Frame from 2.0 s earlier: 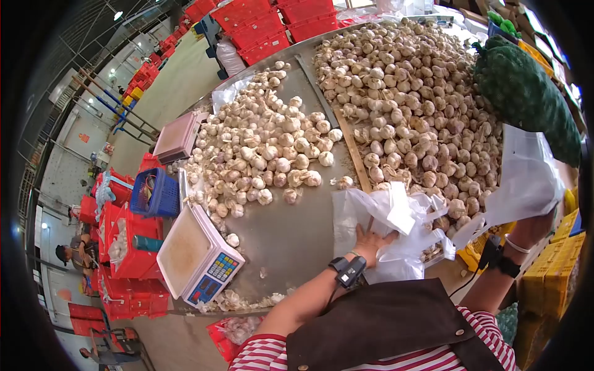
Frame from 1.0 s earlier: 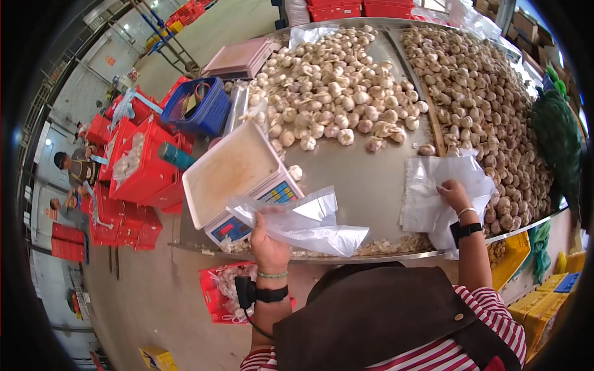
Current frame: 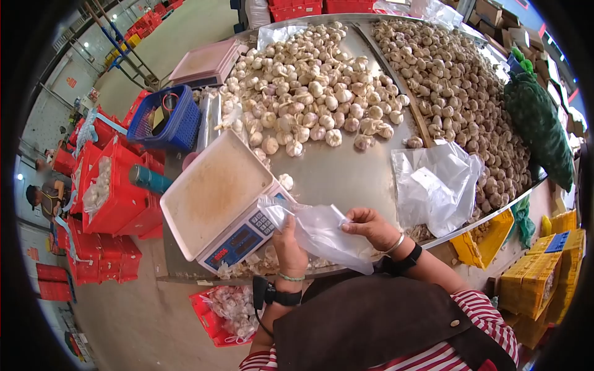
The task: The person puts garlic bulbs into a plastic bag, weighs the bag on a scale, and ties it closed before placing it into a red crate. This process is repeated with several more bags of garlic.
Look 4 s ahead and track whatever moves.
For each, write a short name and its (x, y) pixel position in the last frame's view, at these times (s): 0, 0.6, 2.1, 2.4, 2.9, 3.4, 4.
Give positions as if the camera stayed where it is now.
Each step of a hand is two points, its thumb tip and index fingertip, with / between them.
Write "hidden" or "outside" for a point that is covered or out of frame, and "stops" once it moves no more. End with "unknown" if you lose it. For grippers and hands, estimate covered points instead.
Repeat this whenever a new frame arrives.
clear plastic bag: (317, 232) (395, 149) (370, 144) (386, 174) (367, 221) (354, 223) (378, 235)
left hand: (288, 215)/(295, 209) (304, 170)/(293, 158) (348, 132)/(339, 125) (374, 160)/(375, 157) (385, 221)/(369, 204) (300, 233)/(299, 214) (342, 245)/(345, 244)
right hand: (343, 226)/(345, 225) (418, 149)/(420, 145) (386, 130)/(389, 133) (392, 171)/(393, 170) (363, 228)/(371, 220) (417, 193)/(409, 188) (417, 216)/(415, 213)

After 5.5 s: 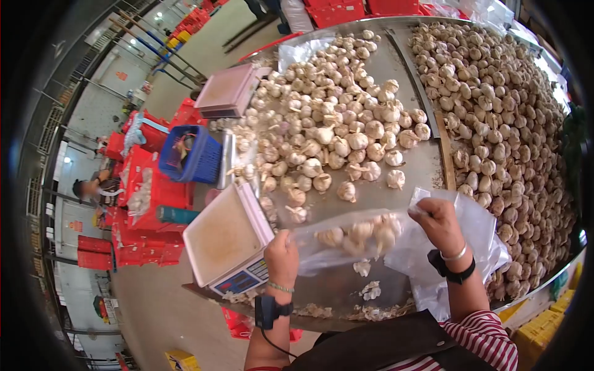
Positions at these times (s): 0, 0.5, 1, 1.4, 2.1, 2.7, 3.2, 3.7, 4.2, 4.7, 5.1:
clear plastic bag: (351, 239) (300, 304) (190, 267) (179, 274) (179, 269) (181, 271) (167, 280) (164, 280) (168, 280) (185, 277) (235, 324)
garlic bulb: hidden hidden hidden hidden (192, 268) (202, 261) hidden hidden hidden hidden hidden
garlic bulb: hidden hidden hidden hidden hidden hidden hidden (195, 271) (262, 239) hidden hidden
left hand: (291, 239)/(291, 233) (244, 292)/(245, 286) (169, 270)/(168, 263) (170, 274)/(168, 272) (170, 275)/(169, 273) (169, 274)/(170, 274) (163, 290)/(164, 291) (158, 290)/(161, 290) (158, 285)/(160, 283) (149, 294)/(150, 291) (197, 316)/(190, 309)
right hand: (411, 213)/(421, 218) (351, 267)/(363, 266) (202, 248)/(212, 244) (184, 255)/(177, 244) (200, 282)/(189, 266) (206, 264)/(197, 256) (213, 273)/(208, 262) (195, 279)/(198, 268) (267, 248)/(257, 223) (237, 230)/(232, 222) (304, 305)/(281, 269)

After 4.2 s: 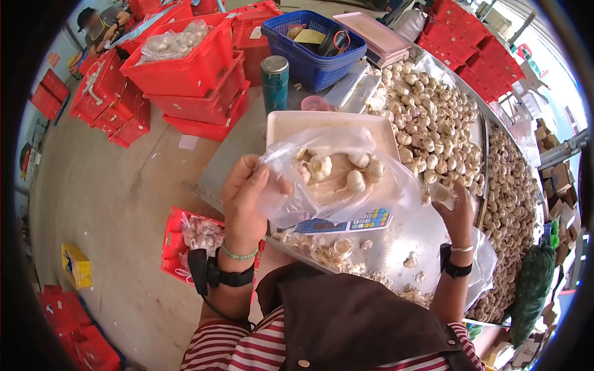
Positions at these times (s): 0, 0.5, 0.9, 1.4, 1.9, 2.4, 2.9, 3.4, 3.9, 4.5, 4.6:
clear plastic bag: (334, 174) (368, 186) (468, 264) (456, 285) (460, 282) (448, 275) (431, 274) (406, 311) (181, 285) hidden hidden
stack of white plastic bags: (475, 264) (475, 264) (475, 264) (475, 264) (475, 264) (475, 264) (475, 264) hidden hidden (447, 248) (451, 252)
left hand: (261, 168)/(268, 167) (297, 185)/(310, 178) (439, 255)/(451, 242) (463, 271)/(460, 271) (458, 257)/(452, 269) (433, 274)/(437, 266) (420, 246)/(420, 249) (401, 296)/(399, 287) (205, 296)/(200, 296) (377, 296)/(375, 290) (414, 284)/(412, 278)
right hand: (437, 203)/(455, 181) (443, 174)/(438, 164) (499, 250)/(504, 223) (458, 278)/(477, 256) (469, 272)/(468, 255) (472, 275)/(475, 246) (448, 271)/(445, 260) (433, 352)/(426, 311) (419, 208)/(416, 197) (451, 257)/(449, 253) (455, 267)/(455, 263)

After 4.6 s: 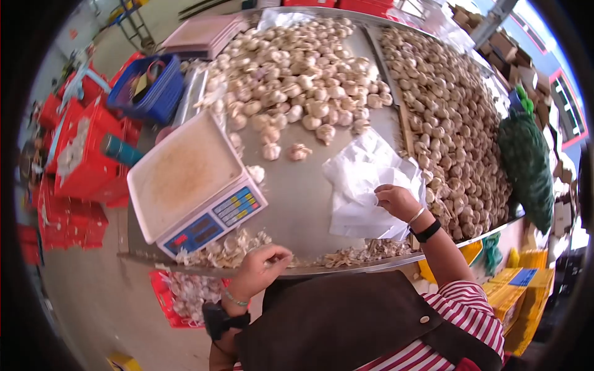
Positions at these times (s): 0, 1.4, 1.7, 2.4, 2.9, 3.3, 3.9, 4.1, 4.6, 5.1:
clear plastic bag: hidden (530, 185) (412, 209) (346, 235) (351, 190) (398, 210) (376, 164) (371, 189) (358, 213) (357, 215)
stack of white plastic bags: (373, 187) (393, 210) stops
left hand: (289, 261)/(288, 254) (410, 227)/(410, 217) (392, 176)/(403, 189) (324, 219)/(335, 214) (294, 175)/(281, 167) (310, 137)/(288, 129) (358, 156)/(345, 140) (365, 183)/(358, 166) (366, 202)/(365, 165) (311, 192)/(313, 191)
right hand: (383, 204)/(379, 200) (532, 193)/(538, 180) (420, 223)/(417, 209) (375, 217)/(358, 219) (387, 205)/(378, 199) (404, 216)/(405, 217) (366, 188)/(369, 181) (361, 201)/(362, 189) (401, 188)/(396, 179) (392, 185)/(389, 181)

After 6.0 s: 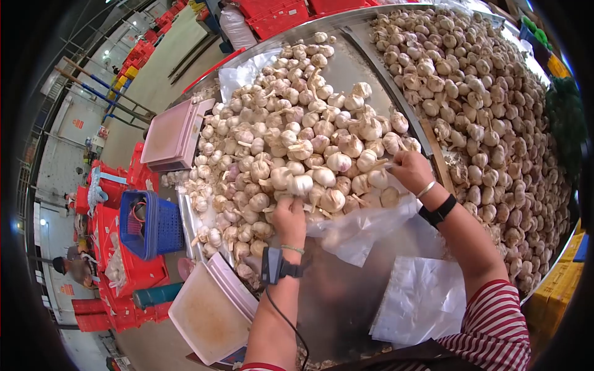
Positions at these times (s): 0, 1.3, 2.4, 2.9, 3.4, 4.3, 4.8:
clear plastic bag: (357, 223) outside (183, 361) outside outside outside outside
left hand: (298, 198)/(298, 202) (150, 368)/(148, 367) (178, 368)/(175, 367) outside outside outside outside
right hand: (391, 167)/(396, 168) (218, 359)/(217, 356) (226, 364)/(205, 342) (228, 367)/(226, 368) outside outside/(346, 370) (403, 362)/(396, 337)

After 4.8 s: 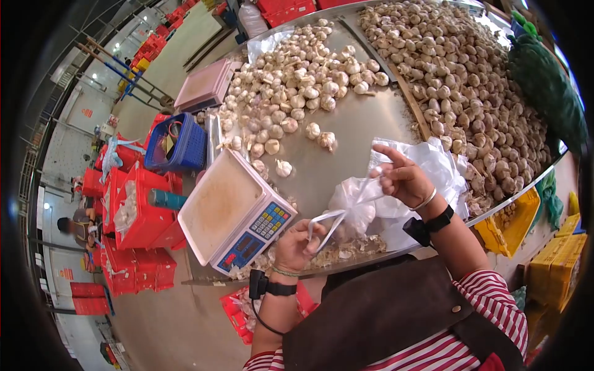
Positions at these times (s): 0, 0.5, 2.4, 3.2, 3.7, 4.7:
clear plastic bag: hidden hidden (510, 186) (346, 160) (339, 190) (352, 95)
left hand: (306, 228)/(313, 227) (305, 202)/(313, 201) (424, 207)/(429, 185) (316, 169)/(337, 156) (311, 183)/(326, 174) (281, 121)/(269, 122)
right hand: (388, 172)/(376, 148) (389, 187)/(383, 178) (535, 195)/(537, 186) (381, 178)/(379, 161) (365, 171)/(361, 175) (350, 73)/(348, 74)

